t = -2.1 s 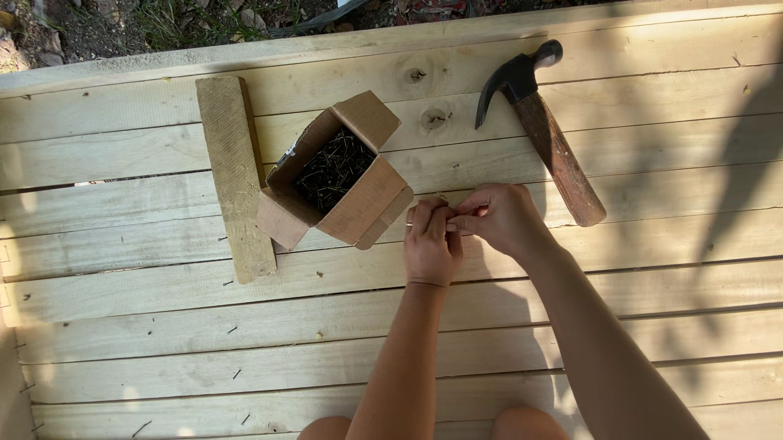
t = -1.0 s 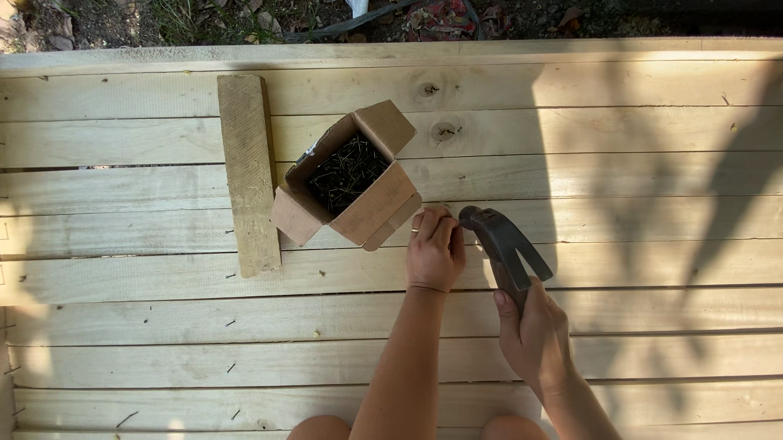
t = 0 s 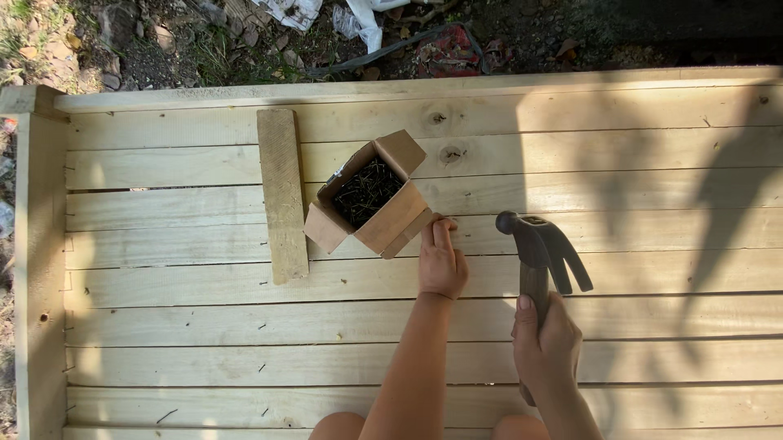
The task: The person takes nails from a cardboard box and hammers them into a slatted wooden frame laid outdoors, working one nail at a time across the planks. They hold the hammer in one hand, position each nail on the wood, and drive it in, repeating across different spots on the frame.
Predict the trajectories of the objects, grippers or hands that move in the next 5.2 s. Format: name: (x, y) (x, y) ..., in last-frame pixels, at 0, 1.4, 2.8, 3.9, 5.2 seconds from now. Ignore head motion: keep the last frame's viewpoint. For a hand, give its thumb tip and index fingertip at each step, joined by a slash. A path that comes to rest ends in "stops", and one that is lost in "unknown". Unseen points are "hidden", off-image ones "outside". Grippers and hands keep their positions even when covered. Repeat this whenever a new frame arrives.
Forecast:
claw hammer with wooden handle: (535, 284) (530, 305) (532, 336) (534, 335) (516, 328)
left hand: (449, 250)/(453, 224) (357, 184)/(367, 180) (455, 270)/(455, 269) (459, 274)/(455, 242) (440, 297)/(442, 274)
right hand: (519, 294)/(521, 312) (492, 303)/(498, 306) (510, 319)/(519, 336) (517, 315)/(527, 337) (514, 325)/(521, 322)

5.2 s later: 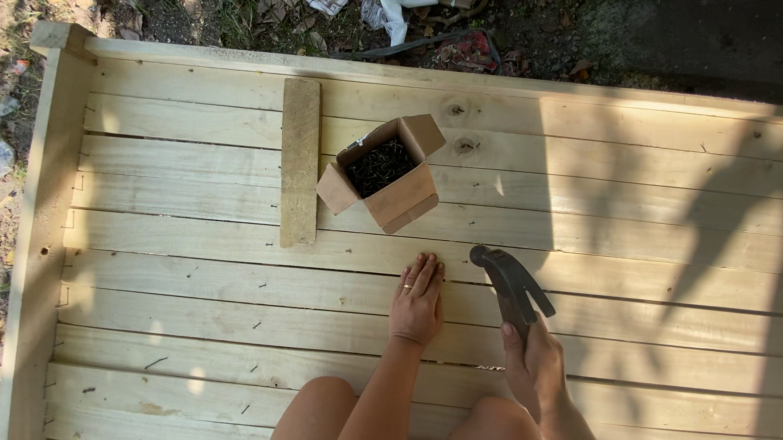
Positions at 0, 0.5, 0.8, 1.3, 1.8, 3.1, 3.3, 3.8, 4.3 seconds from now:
claw hammer with wooden handle: (516, 308) (567, 300) (598, 311) stops
left hand: (436, 287)/(441, 265) (433, 291)/(436, 258) (430, 291)/(433, 258) (427, 288)/(429, 257) (429, 293)/(431, 260) (453, 316)/(439, 285) (444, 301)/(440, 274) (386, 163)/(389, 163) (381, 159)/(387, 159)
right hand: (504, 319)/(511, 318) (543, 309)/(573, 307) (525, 304)/(544, 284) (451, 300)/(469, 265) (455, 301)/(473, 265) (457, 318)/(483, 291) (457, 313)/(482, 284) (458, 298)/(480, 274) (460, 291)/(481, 266)

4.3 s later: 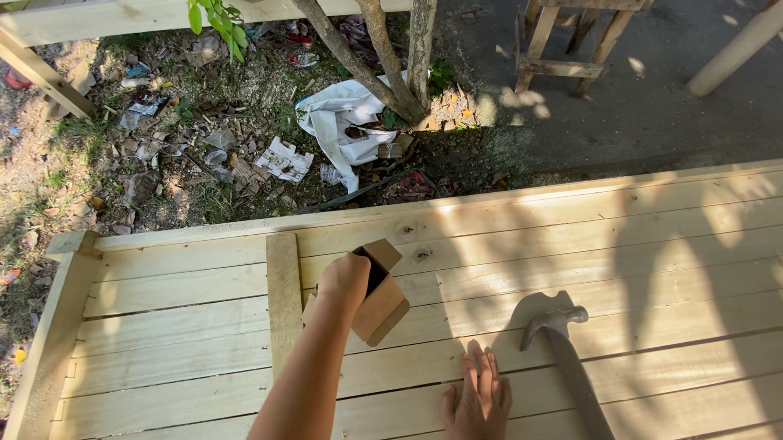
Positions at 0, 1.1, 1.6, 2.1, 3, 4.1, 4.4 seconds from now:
claw hammer with wooden handle: (570, 369) (568, 374) outside (526, 438) (528, 439) outside outside
small dark nail: hidden (434, 380) (442, 403) (451, 398) (457, 405) (458, 400) (457, 396)
left hand: (353, 279)/(357, 279) (430, 367)/(427, 367) (435, 391)/(431, 393) (447, 391)/(445, 392) (454, 394)/(448, 395) (452, 391)/(451, 391) (455, 387)/(451, 384)
right hand: (455, 388)/(465, 356) (547, 361)/(578, 362) (505, 423)/(509, 430) (507, 426)/(512, 437) (505, 424)/(509, 432) outside outside

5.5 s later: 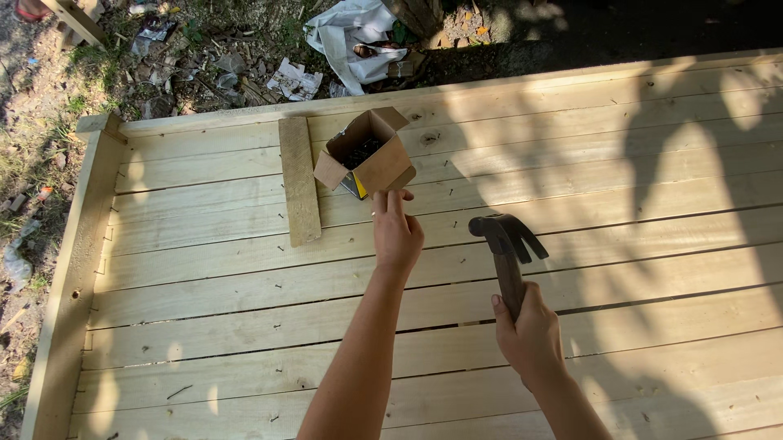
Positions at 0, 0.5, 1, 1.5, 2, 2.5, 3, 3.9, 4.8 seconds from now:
claw hammer with wooden handle: (511, 284) (509, 295) (512, 306) (530, 324) (534, 333) (547, 328) (532, 351) (527, 357) (524, 357)
open cardboard box of nails: (366, 155) (380, 173) (391, 202) stops
small dark nail: hidden hidden hidden hidden (395, 185) (515, 356) (434, 314) (461, 310) (462, 310)
left hand: (403, 219)/(410, 198) (377, 196)/(382, 195) (379, 185)/(381, 182) (369, 183)/(376, 182) (388, 192)/(384, 190) (517, 355)/(517, 354) (431, 315)/(431, 315) (458, 308)/(457, 307) (458, 310)/(456, 311)
right hand: (498, 301)/(512, 302) (494, 303)/(509, 305) (495, 311)/(508, 317) (510, 329)/(522, 340) (513, 334)/(521, 344) (517, 336)/(526, 329) (522, 350)/(530, 359) (516, 367)/(528, 372) (515, 368)/(526, 374)

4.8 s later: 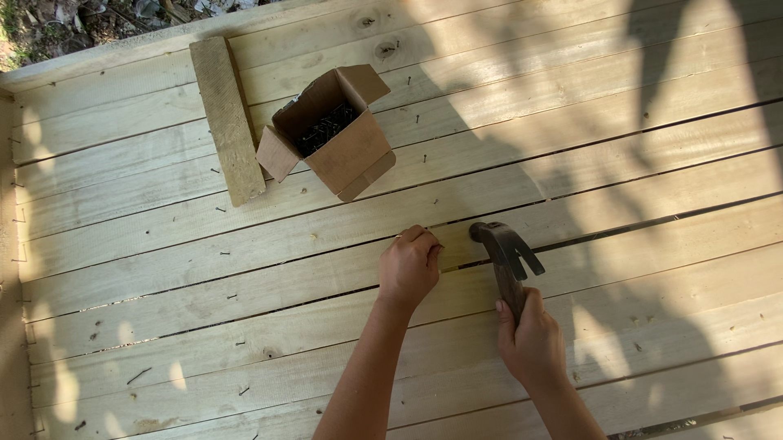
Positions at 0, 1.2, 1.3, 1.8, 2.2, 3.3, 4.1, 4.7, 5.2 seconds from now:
claw hammer with wooden handle: (510, 288) (491, 293) (499, 290) (495, 297) (487, 284) (509, 266) (538, 297) (537, 268) (539, 269)
small dark nail: hidden hidden hidden hidden hidden hidden (496, 315) (440, 291) (453, 294)
left hand: (437, 246)/(435, 248) (443, 246)/(442, 245) (444, 245)/(441, 244) (420, 243)/(424, 227) (408, 234)/(413, 220) (328, 113)/(342, 107) (489, 314)/(489, 312) (436, 289)/(435, 287) (451, 291)/(450, 291)
right hand: (500, 300)/(513, 305) (485, 313)/(497, 313) (488, 313)/(499, 310) (486, 315)/(501, 303) (484, 300)/(500, 293) (504, 260)/(495, 281) (511, 306)/(518, 305) (492, 300)/(544, 286) (491, 302)/(543, 285)

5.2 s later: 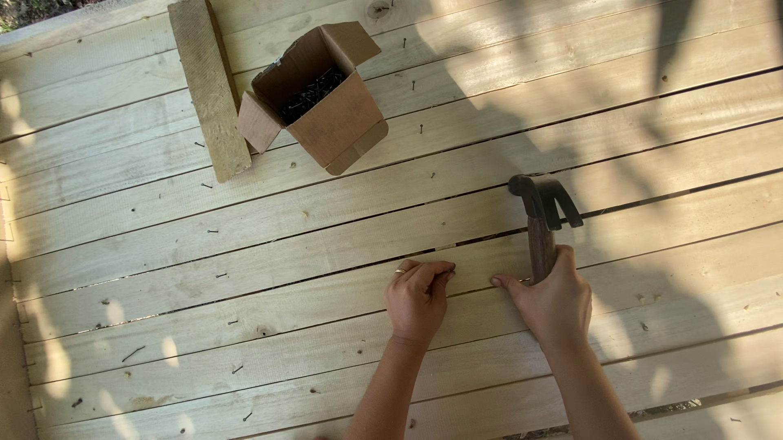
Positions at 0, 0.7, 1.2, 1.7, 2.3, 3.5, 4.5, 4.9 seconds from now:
claw hammer with wooden handle: (542, 244) (540, 247) (540, 249) (559, 250) (544, 318) (531, 220) (512, 134) (591, 219)
left hand: (449, 267)/(448, 267) (449, 271)/(447, 273) (450, 272)/(447, 272) (456, 267)/(453, 268) (453, 265)/(452, 263) (421, 250)/(417, 227) (285, 117)/(292, 100) (336, 97)/(344, 100)
right hand: (491, 279)/(546, 261) (492, 280)/(543, 262) (492, 281)/(543, 262) (526, 263)/(550, 271) (535, 338)/(544, 307) (509, 219)/(519, 239) (478, 169)/(488, 161) (552, 236)/(562, 232)

